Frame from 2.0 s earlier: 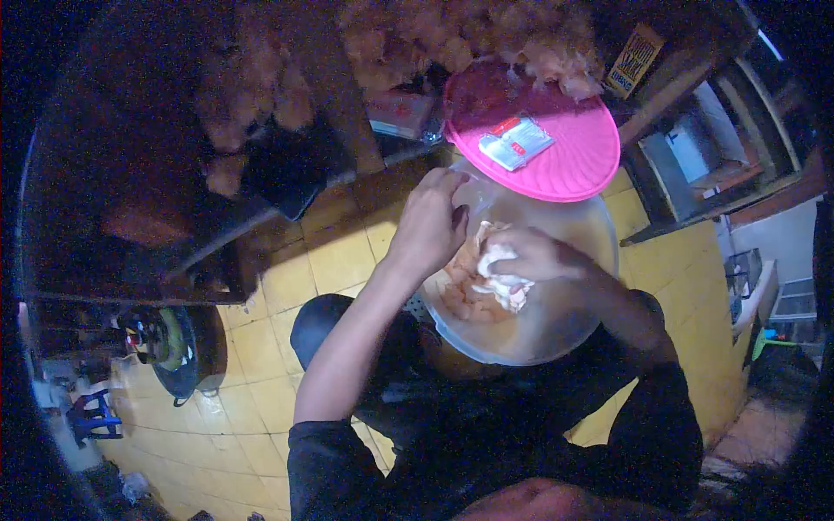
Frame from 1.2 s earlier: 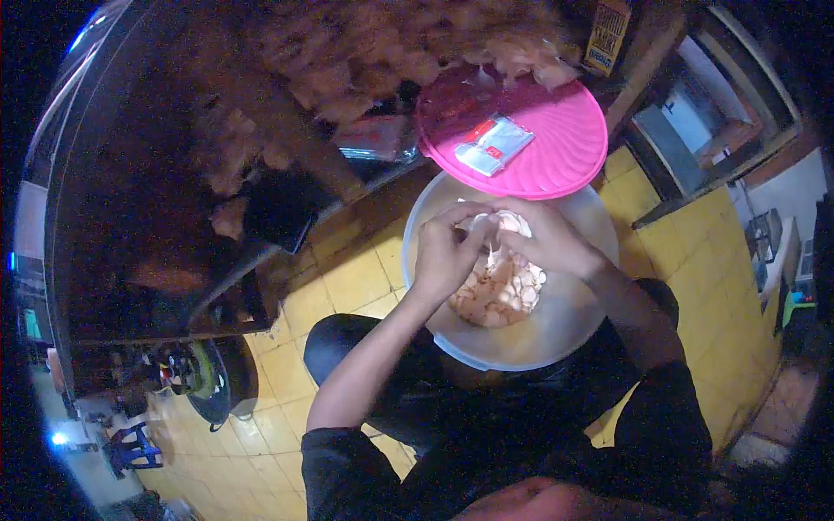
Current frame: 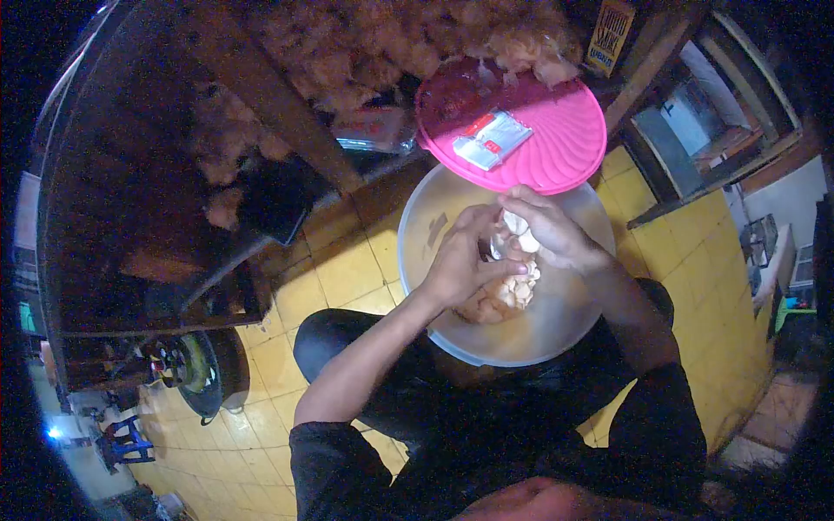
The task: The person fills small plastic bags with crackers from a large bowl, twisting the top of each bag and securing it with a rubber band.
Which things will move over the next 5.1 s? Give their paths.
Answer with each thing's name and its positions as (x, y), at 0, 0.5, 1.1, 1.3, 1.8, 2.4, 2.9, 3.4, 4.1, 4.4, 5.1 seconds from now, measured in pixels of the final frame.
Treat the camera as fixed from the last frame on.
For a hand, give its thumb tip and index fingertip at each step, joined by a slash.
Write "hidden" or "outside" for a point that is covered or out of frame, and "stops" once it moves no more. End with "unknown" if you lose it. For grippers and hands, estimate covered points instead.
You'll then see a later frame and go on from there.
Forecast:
small clear plastic bag: (499, 247) (483, 255) (458, 225) (460, 224) (466, 230) (494, 252) (481, 256) (449, 207) (462, 216) (490, 249) (492, 256)
handful of white crackers: (520, 231) (486, 226) hidden hidden hidden hidden hidden hidden hidden hidden hidden
handful of white crackers: hidden hidden hidden hidden (494, 299) (513, 223) hidden hidden hidden hidden hidden
handful of white crackers: hidden hidden hidden hidden hidden hidden hidden hidden (488, 268) (509, 224) (497, 230)
left hand: (518, 252)/(505, 208) (492, 243)/(482, 212) (439, 200)/(447, 187) (442, 198)/(448, 185) (440, 214)/(448, 203) (486, 240)/(488, 205) (490, 240)/(480, 217) (438, 192)/(429, 177) (438, 211)/(443, 188) (499, 245)/(495, 202) (493, 232)/(489, 209)
right hand: (502, 198)/(499, 202) (498, 242)/(483, 225) (474, 290)/(476, 286) (456, 285)/(453, 292) (500, 310)/(486, 297) (509, 204)/(493, 203) (492, 222)/(484, 196) (474, 295)/(474, 295) (491, 271)/(480, 253) (506, 226)/(503, 201) (505, 232)/(492, 209)

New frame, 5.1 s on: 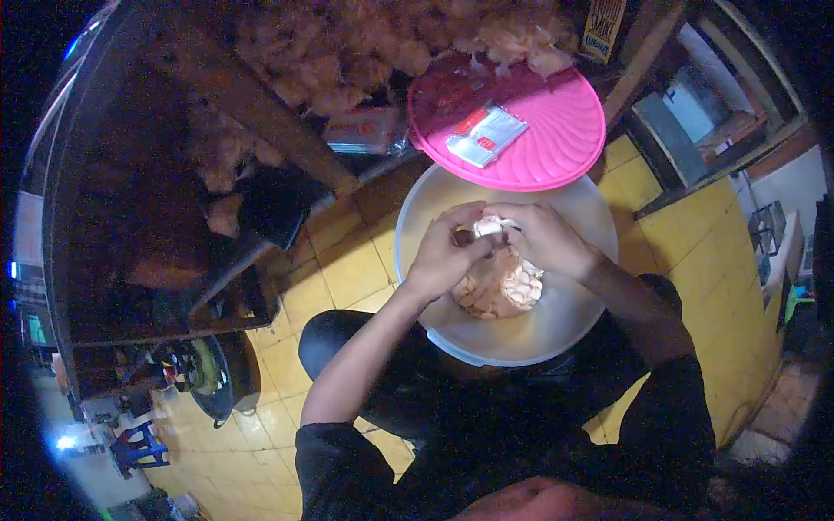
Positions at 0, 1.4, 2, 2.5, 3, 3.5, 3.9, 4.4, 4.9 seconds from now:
small clear plastic bag: (489, 255) (495, 252) (488, 245) (493, 274) (488, 264) (496, 267) (489, 262) (491, 257) (489, 232)
left hand: (489, 230)/(485, 207) (480, 220)/(486, 205) (462, 215)/(466, 194) (517, 245)/(521, 237) (493, 231)/(509, 240) (504, 231)/(521, 237) (490, 217)/(510, 220) (508, 228)/(510, 232) (500, 224)/(505, 218)
right hand: (501, 230)/(487, 207) (499, 215)/(500, 189) (507, 209)/(498, 206) (497, 197)/(493, 207) (524, 163)/(510, 153) (513, 170)/(483, 177) (508, 202)/(501, 187) (540, 167)/(523, 169) (559, 166)/(529, 161)

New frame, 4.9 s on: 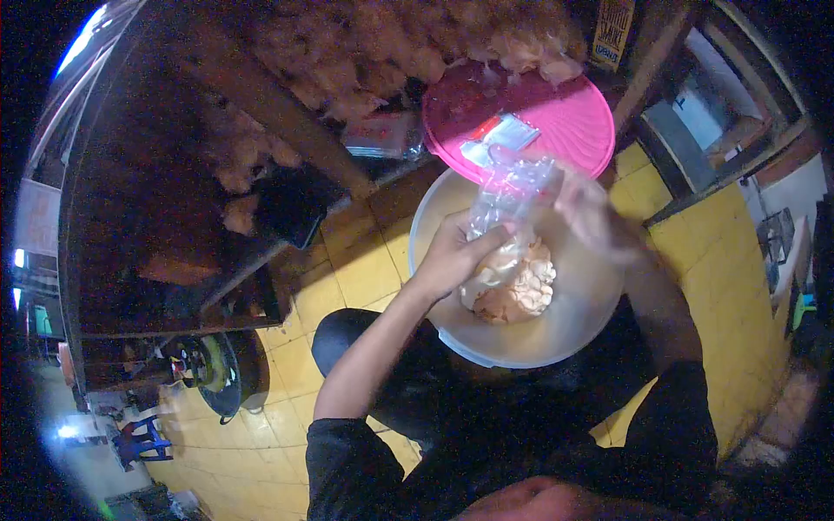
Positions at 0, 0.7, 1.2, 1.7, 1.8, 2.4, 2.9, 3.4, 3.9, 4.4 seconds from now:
small clear plastic bag: (500, 234) (514, 286) (450, 186) (461, 164) (495, 170) (526, 249) (519, 223) (529, 234) (531, 255) (520, 241)
left hand: (511, 227)/(516, 222) (509, 227)/(546, 243) (492, 199)/(488, 226) (477, 186)/(495, 198) (504, 216)/(508, 239) (505, 217)/(496, 213) (523, 225)/(507, 222) (519, 210)/(516, 198) (518, 218)/(515, 199) (513, 211)/(505, 200)
right hand: (567, 171)/(540, 166) (511, 278)/(501, 252) (539, 177)/(526, 204) (529, 190)/(526, 187) (523, 219)/(516, 209) (512, 202)/(515, 206) (516, 217)/(517, 199) (527, 199)/(521, 185) (528, 212)/(525, 206) (525, 194)/(521, 183)

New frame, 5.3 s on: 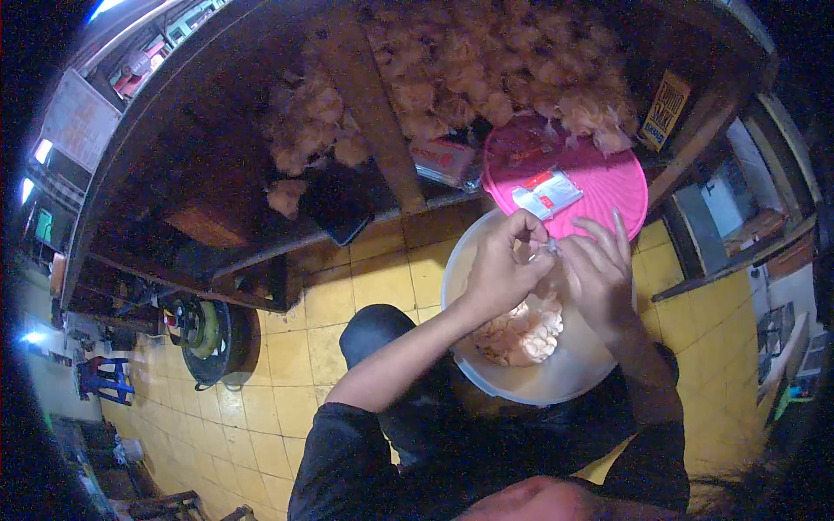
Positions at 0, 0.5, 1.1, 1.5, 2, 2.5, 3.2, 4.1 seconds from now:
small clear plastic bag: (542, 260) (533, 232) (522, 198) (502, 135) stops
small clear plastic bag: hidden hidden hidden hidden hidden (598, 224) (562, 212) (507, 224)
pack of plastic bags with red label: (547, 194) (547, 194) (547, 194) (559, 185) stops
left hand: (549, 249)/(539, 244) (555, 257)/(561, 241) (505, 192)/(504, 180) (520, 206)/(541, 194) (550, 206)/(557, 198) (540, 191)/(542, 171) (540, 229)/(529, 211) (484, 226)/(477, 217)
right hand: (563, 254)/(566, 241) (573, 250)/(575, 246) (585, 229)/(579, 220) (550, 209)/(553, 197) (570, 210)/(569, 200) (625, 189)/(620, 183) (555, 229)/(556, 233) (540, 238)/(538, 238)

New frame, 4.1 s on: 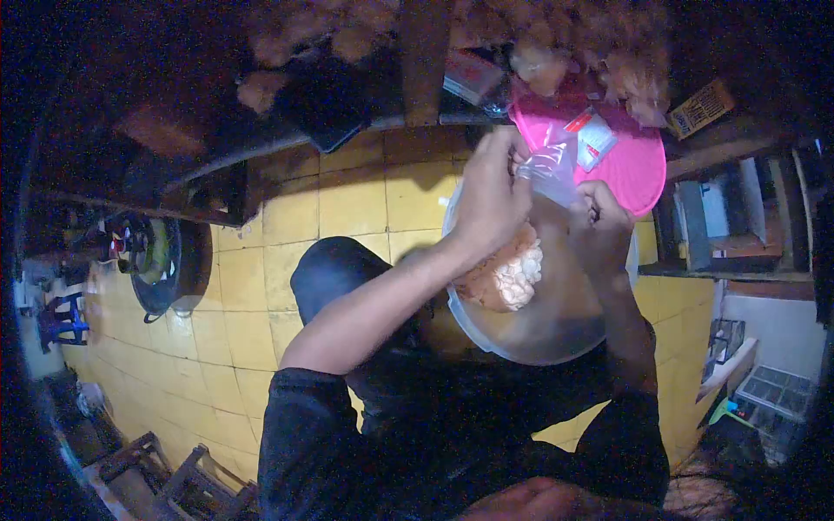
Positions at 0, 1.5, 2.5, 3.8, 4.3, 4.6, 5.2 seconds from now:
small clear plastic bag: (553, 167) (513, 167) (577, 236) (542, 228) (536, 198) (531, 177) (543, 209)
left hand: (523, 162)/(520, 148) (494, 165)/(515, 154) (574, 239)/(600, 202) (525, 206)/(542, 194) (509, 168)/(511, 160) (515, 164)/(514, 158) (534, 202)/(545, 174)
right hand: (579, 192)/(574, 190) (493, 322)/(488, 311) (582, 229)/(575, 220) (548, 223)/(548, 215) (484, 275)/(483, 273) (485, 306)/(483, 303) (559, 246)/(555, 228)

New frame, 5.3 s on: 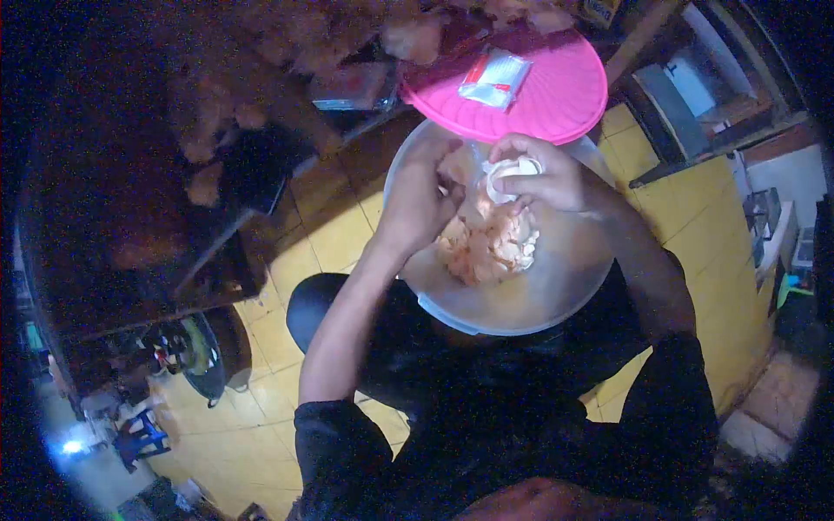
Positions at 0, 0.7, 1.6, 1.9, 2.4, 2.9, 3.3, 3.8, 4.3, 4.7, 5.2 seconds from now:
small clear plastic bag: (469, 176) (494, 210) (487, 196) (504, 223) (499, 199) (466, 208) (446, 199) (418, 187) (454, 189) (480, 191) (488, 192)
handful of white crackers: hidden hidden hidden hidden hidden hidden hidden hidden (506, 220) (474, 173) hidden
left hand: (453, 179)/(454, 139) (490, 195)/(485, 156) (479, 180)/(476, 151) (520, 201)/(518, 182) (478, 160)/(462, 163) (476, 177)/(474, 188) (409, 174)/(413, 167) (392, 171)/(395, 172) (441, 172)/(438, 155) (473, 188)/(466, 146) (495, 162)/(478, 120)
right hand: (498, 186)/(488, 167) (503, 192)/(490, 160) (505, 181)/(492, 164) (504, 146)/(497, 145) (501, 160)/(490, 155) (473, 193)/(468, 170) (501, 238)/(487, 222) (473, 287)/(469, 277) (504, 224)/(489, 211) (486, 165)/(472, 141) (488, 155)/(473, 139)

